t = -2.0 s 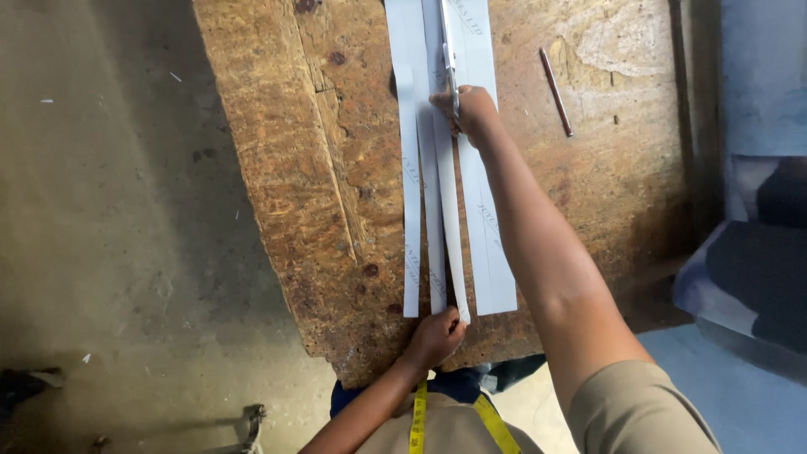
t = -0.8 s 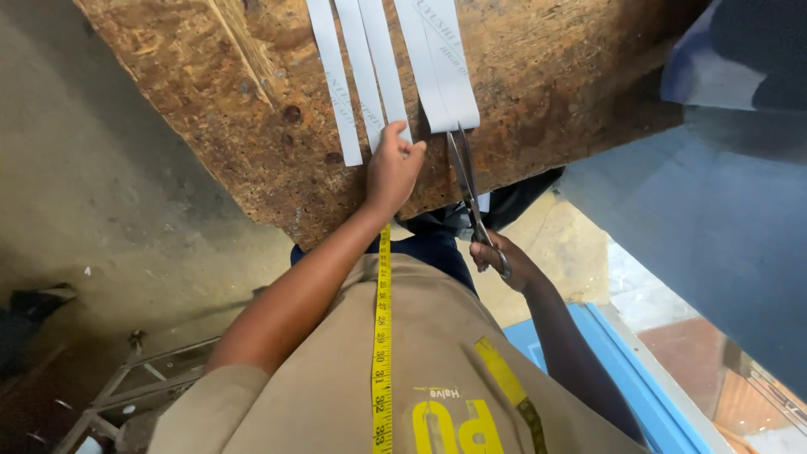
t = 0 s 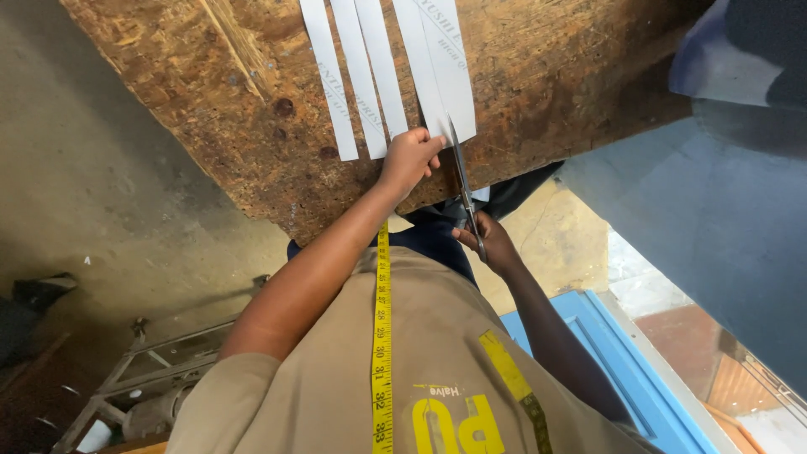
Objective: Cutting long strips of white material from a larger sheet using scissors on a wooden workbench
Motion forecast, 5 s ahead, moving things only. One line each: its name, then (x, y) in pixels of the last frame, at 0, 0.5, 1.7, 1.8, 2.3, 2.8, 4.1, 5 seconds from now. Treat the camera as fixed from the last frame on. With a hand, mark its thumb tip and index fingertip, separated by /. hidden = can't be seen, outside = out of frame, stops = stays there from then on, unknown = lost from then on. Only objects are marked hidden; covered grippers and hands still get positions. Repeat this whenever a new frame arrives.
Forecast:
large metal scissors: (465, 195) (463, 196) (460, 180) (457, 173) (459, 171) (454, 150) (442, 94) (436, 65)
white sheet partly cut into strips: (397, 73) (396, 74) (397, 71) (397, 69) (395, 69) (395, 70) (389, 54) (385, 46)
left hand: (442, 141)/(437, 156) (442, 141)/(438, 155) (443, 145)/(436, 157) (443, 145)/(437, 157) (438, 143)/(434, 159) (435, 144)/(435, 156) (434, 149)/(432, 163) (430, 153)/(433, 149)
right hand: (451, 232)/(467, 234) (448, 230)/(464, 233) (445, 219)/(463, 227) (445, 213)/(463, 220) (445, 212)/(465, 220) (436, 193)/(459, 202) (424, 143)/(446, 154) (419, 121)/(444, 130)

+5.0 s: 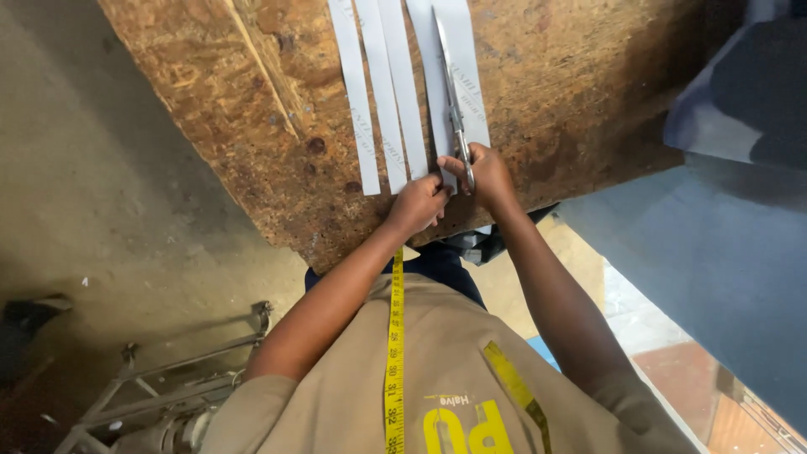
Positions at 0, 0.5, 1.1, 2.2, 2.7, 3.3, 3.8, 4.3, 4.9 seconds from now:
large metal scissors: (455, 113) (448, 83) (442, 55) (432, 5) outside outside outside outside outside
white sheet partly cut into strips: (409, 95) (406, 80) (404, 73) (406, 61) (405, 54) (404, 41) (402, 29) (400, 13) (400, 11)
left hand: (446, 190)/(448, 186) (445, 192)/(445, 188) (446, 194)/(448, 196) (446, 194)/(440, 186) (447, 194)/(441, 187) (451, 194)/(442, 208) (451, 196)/(432, 208) stops
right hand: (438, 162)/(460, 170) (433, 132)/(455, 143) (420, 102)/(446, 116) (410, 58)/(436, 69) (406, 39)/(434, 50) outside outside outside outside

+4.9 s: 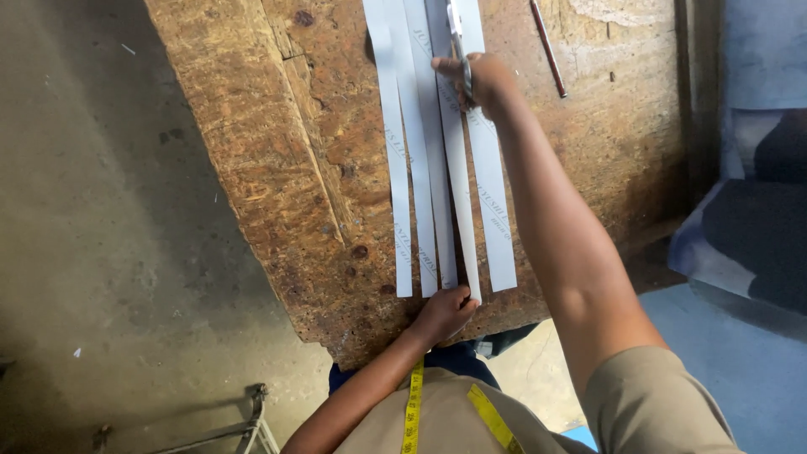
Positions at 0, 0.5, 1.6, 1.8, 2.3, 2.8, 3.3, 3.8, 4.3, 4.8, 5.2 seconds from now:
large metal scissors: (456, 32) (455, 19) (539, 225) (514, 222) (514, 215) (510, 226) (535, 289) (558, 393) (513, 389) (488, 366) (471, 352)
white sheet partly cut into strips: (439, 145) (439, 137) (441, 144) (440, 137) (444, 160) (463, 170) (464, 196) (469, 237) (475, 254) (476, 258) (477, 264)
left hand: (477, 300)/(458, 308) (477, 300)/(459, 309) (471, 220)/(401, 189) (465, 210)/(408, 185) (471, 196)/(416, 183) (462, 185)/(463, 186) (458, 273)/(454, 269) (479, 387)/(472, 382) (437, 329)/(432, 315) (437, 323)/(435, 313) (436, 306)/(434, 292)
right hand: (428, 64)/(449, 83) (428, 62)/(445, 71) (498, 258)/(527, 268) (487, 255)/(520, 258) (499, 247)/(514, 251) (502, 265)/(518, 271) (516, 322)/(527, 324) (538, 418)/(549, 426) (499, 429)/(517, 421) (486, 413)/(511, 407) (466, 392)/(474, 396)

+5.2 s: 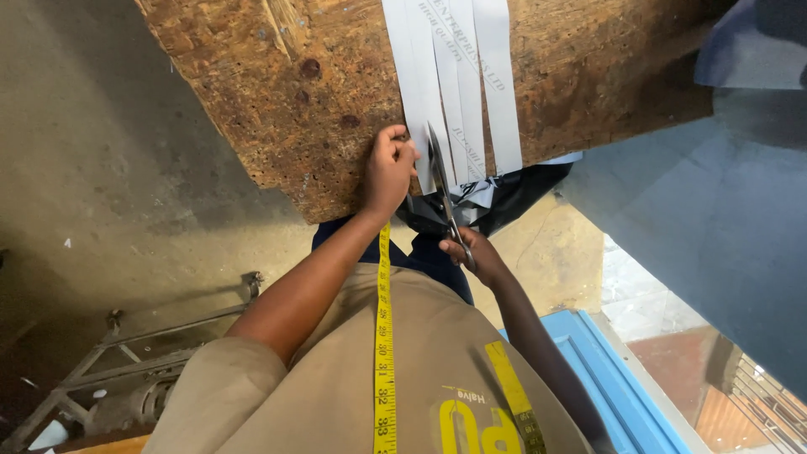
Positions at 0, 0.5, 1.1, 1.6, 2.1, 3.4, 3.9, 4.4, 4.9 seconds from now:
large metal scissors: (446, 202) (438, 192) (435, 191) (435, 174) (434, 164) (428, 117) (428, 113) (421, 85) (415, 41)
white sheet partly cut into strips: (454, 91) (452, 95) (452, 95) (453, 92) (452, 90) (457, 88) (455, 87) (452, 81) (451, 58)
left hand: (405, 145)/(404, 132) (406, 131)/(401, 117) (414, 127)/(413, 135) (414, 129)/(415, 140) (414, 131)/(415, 139) stops
right hand: (439, 242)/(449, 248) (425, 229)/(437, 238) (425, 229)/(437, 238) (422, 211)/(437, 221) (420, 208)/(436, 218) (410, 160)/(429, 174) (410, 159)/(431, 174) (401, 127)/(420, 147) (396, 89)/(423, 111)

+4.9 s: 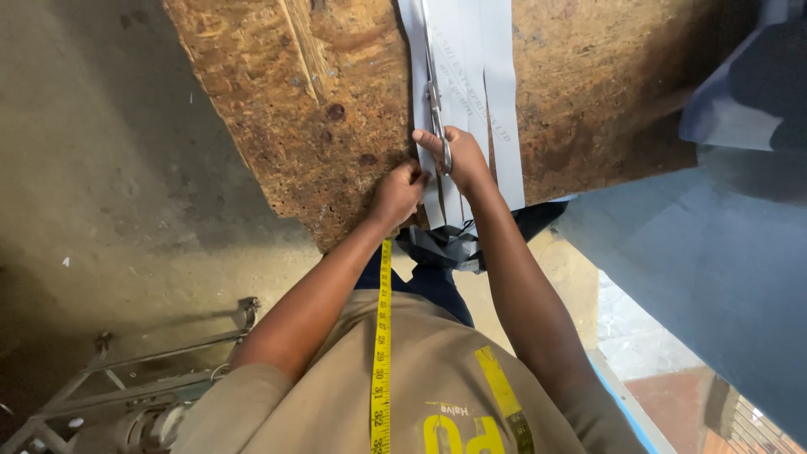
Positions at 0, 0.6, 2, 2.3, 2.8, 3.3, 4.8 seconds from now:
large metal scissors: (434, 92) (429, 74) outside outside outside outside outside
white sheet partly cut into strips: (464, 107) (461, 101) (456, 39) (457, 39) (452, 4) outside outside
left hand: (427, 174)/(430, 180) (425, 175)/(429, 180) (422, 179)/(427, 183) (423, 179)/(426, 185) (426, 186)/(428, 191) (427, 188)/(424, 185) (433, 189)/(435, 197)
right hand: (415, 132)/(437, 153) (408, 117)/(433, 136) (395, 31)/(424, 55) (399, 33)/(422, 54) outside/(423, 16) outside outside

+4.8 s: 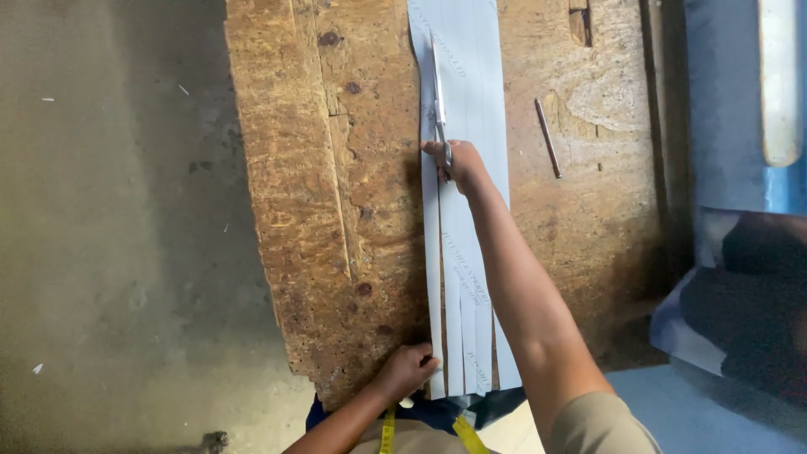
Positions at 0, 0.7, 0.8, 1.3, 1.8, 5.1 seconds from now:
large metal scissors: (440, 113) (438, 87) (437, 85) (433, 59) (431, 36) (418, 19)
left hand: (438, 359)/(439, 365) (439, 360)/(439, 361) (439, 362)/(428, 368) (441, 366)/(443, 367) (440, 365)/(437, 369) (440, 369)/(424, 374)
right hand: (422, 145)/(438, 159) (419, 119)/(440, 132) (418, 117)/(441, 133) (414, 92)/(437, 108) (410, 65)/(432, 87) (399, 66)/(420, 78)

